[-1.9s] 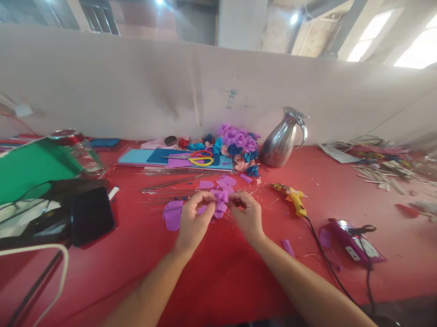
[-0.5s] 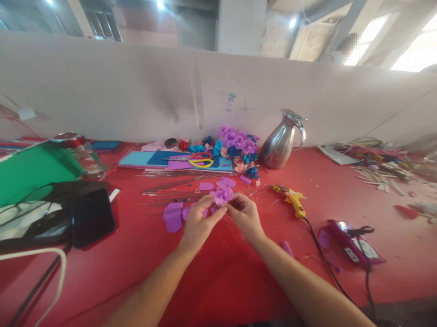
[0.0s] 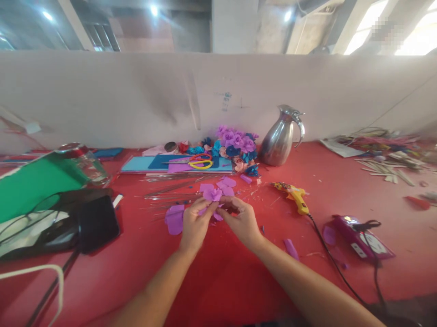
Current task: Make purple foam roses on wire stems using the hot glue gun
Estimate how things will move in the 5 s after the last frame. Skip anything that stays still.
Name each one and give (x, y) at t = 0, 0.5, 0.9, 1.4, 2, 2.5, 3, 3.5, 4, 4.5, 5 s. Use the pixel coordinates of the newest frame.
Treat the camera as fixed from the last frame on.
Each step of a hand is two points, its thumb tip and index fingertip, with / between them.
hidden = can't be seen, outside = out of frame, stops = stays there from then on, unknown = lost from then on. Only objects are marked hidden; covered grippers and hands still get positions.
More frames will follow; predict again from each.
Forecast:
purple foam rose on wire stem: (214, 195) (219, 200) (218, 200) (218, 202) (218, 202) (219, 205) (221, 207) (219, 203) stops
right hand: (219, 209)/(217, 204) (227, 206)/(222, 199) (228, 206)/(220, 207) (228, 202)/(226, 207) (221, 204)/(222, 214) (221, 208)/(221, 217) (221, 211)/(224, 219) (225, 207)/(225, 216) (226, 206)/(226, 213) (221, 208)/(225, 211) (217, 208)/(226, 219)

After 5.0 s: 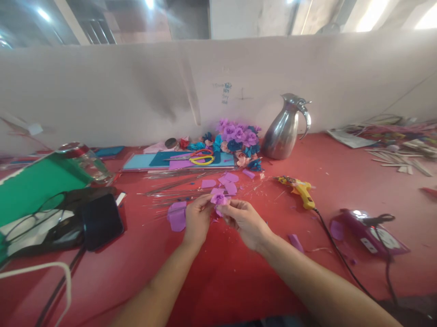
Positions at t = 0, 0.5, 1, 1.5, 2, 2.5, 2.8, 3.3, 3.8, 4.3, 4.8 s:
purple foam rose on wire stem: (218, 198) (219, 198) (219, 198) (219, 197) (211, 190) (204, 183) (214, 195) (219, 204) (234, 204) (239, 208) (242, 211)
yellow hot glue gun: (302, 190) (302, 190) (302, 190) (302, 190) (302, 190) (302, 190) (302, 190) (302, 190) (307, 184) (293, 212) (278, 216)
purple foam petal: hidden hidden hidden hidden (223, 214) (223, 214) (227, 218) (236, 212) (244, 220) stops
right hand: (218, 205)/(227, 216) (227, 199)/(227, 209) (227, 201)/(230, 210) (231, 197)/(231, 208) (245, 185)/(242, 190) (229, 213)/(227, 207) (241, 218)/(238, 219) (249, 207)/(247, 205) (295, 189)/(299, 191) (290, 226)/(296, 229) (278, 231)/(279, 229)

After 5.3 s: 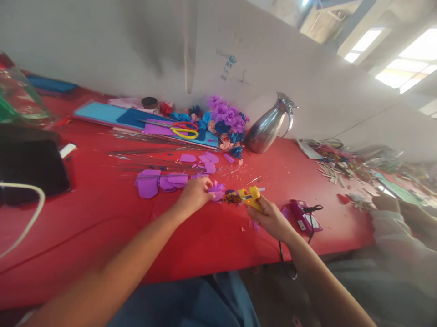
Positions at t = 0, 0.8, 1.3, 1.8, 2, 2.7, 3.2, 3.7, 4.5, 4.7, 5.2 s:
purple foam rose on wire stem: (218, 190) (217, 189) (213, 187) (203, 180) (202, 163) (205, 162) (212, 162) stops
yellow hot glue gun: (249, 196) (250, 191) (259, 175) (259, 181) stops
purple foam petal: (218, 198) (218, 198) (218, 198) (213, 184) (215, 159) (219, 159) (220, 158) (221, 157) (216, 158) stops
left hand: (213, 195)/(212, 190) (213, 195)/(212, 191) (214, 196)/(212, 190) (205, 184)/(210, 172) (204, 172)/(202, 166) (209, 169)/(204, 174) (214, 169)/(207, 175) (211, 168)/(205, 176) (211, 170)/(208, 167) (210, 170)/(207, 168) (208, 169)/(203, 167)
right hand: (247, 207)/(248, 207) (247, 202)/(248, 201) (257, 178)/(261, 185) (213, 183)/(210, 187) (222, 161)/(220, 169) (227, 157)/(223, 163) (224, 158)/(220, 163) (224, 158)/(220, 165) (223, 160)/(218, 166) (223, 160)/(219, 164) (219, 163)/(214, 164)

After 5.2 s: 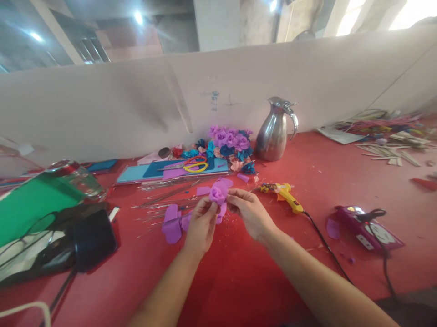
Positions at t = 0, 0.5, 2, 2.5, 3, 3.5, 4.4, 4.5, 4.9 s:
left hand: (218, 203)/(214, 202) (219, 204)/(217, 206) (220, 203)/(219, 209) (221, 205)/(221, 208) (218, 203)/(216, 203) stops
right hand: (225, 196)/(223, 196) (221, 203)/(219, 199) (219, 202)/(221, 203) (221, 202)/(222, 203) (219, 203)/(222, 203) (221, 202)/(222, 203) (220, 202)/(218, 206) (220, 202)/(219, 203) (221, 202)/(220, 202)

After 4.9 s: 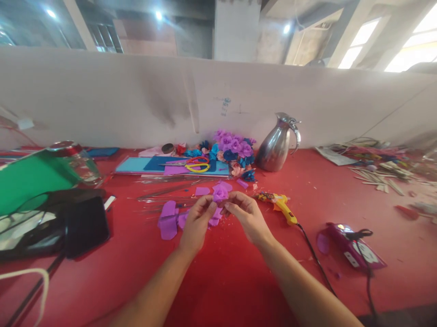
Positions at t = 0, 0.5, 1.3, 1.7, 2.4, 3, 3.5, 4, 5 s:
purple foam rose on wire stem: (221, 194) (224, 199) (222, 202) (223, 202) (223, 202) (222, 198) (222, 200) (222, 201) (226, 202)
right hand: (225, 203)/(223, 203) (231, 196)/(229, 202) (232, 199)/(230, 201) (234, 198)/(232, 198) (238, 200)/(234, 200) (228, 209)/(224, 205) (226, 209)/(221, 208) (227, 210)/(218, 211) (239, 207)/(229, 204)

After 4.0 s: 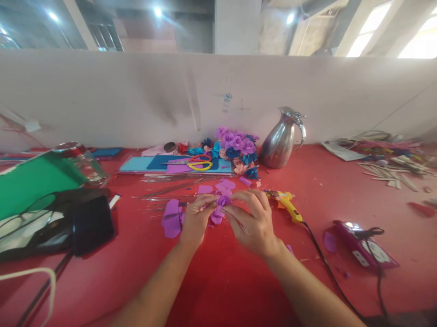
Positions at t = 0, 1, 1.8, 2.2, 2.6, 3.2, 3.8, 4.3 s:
left hand: (219, 203)/(221, 200) (222, 205)/(227, 202) (223, 205)/(227, 207) (223, 205)/(226, 206) (223, 205)/(226, 206) (222, 204)/(223, 200) (220, 204)/(223, 201) (222, 205)/(226, 202)
right hand: (229, 209)/(220, 210) (241, 206)/(231, 202) (239, 206)/(235, 206) (242, 197)/(239, 193) (238, 205)/(234, 202) (237, 204)/(231, 204) (244, 200)/(237, 194) (229, 207)/(224, 206)

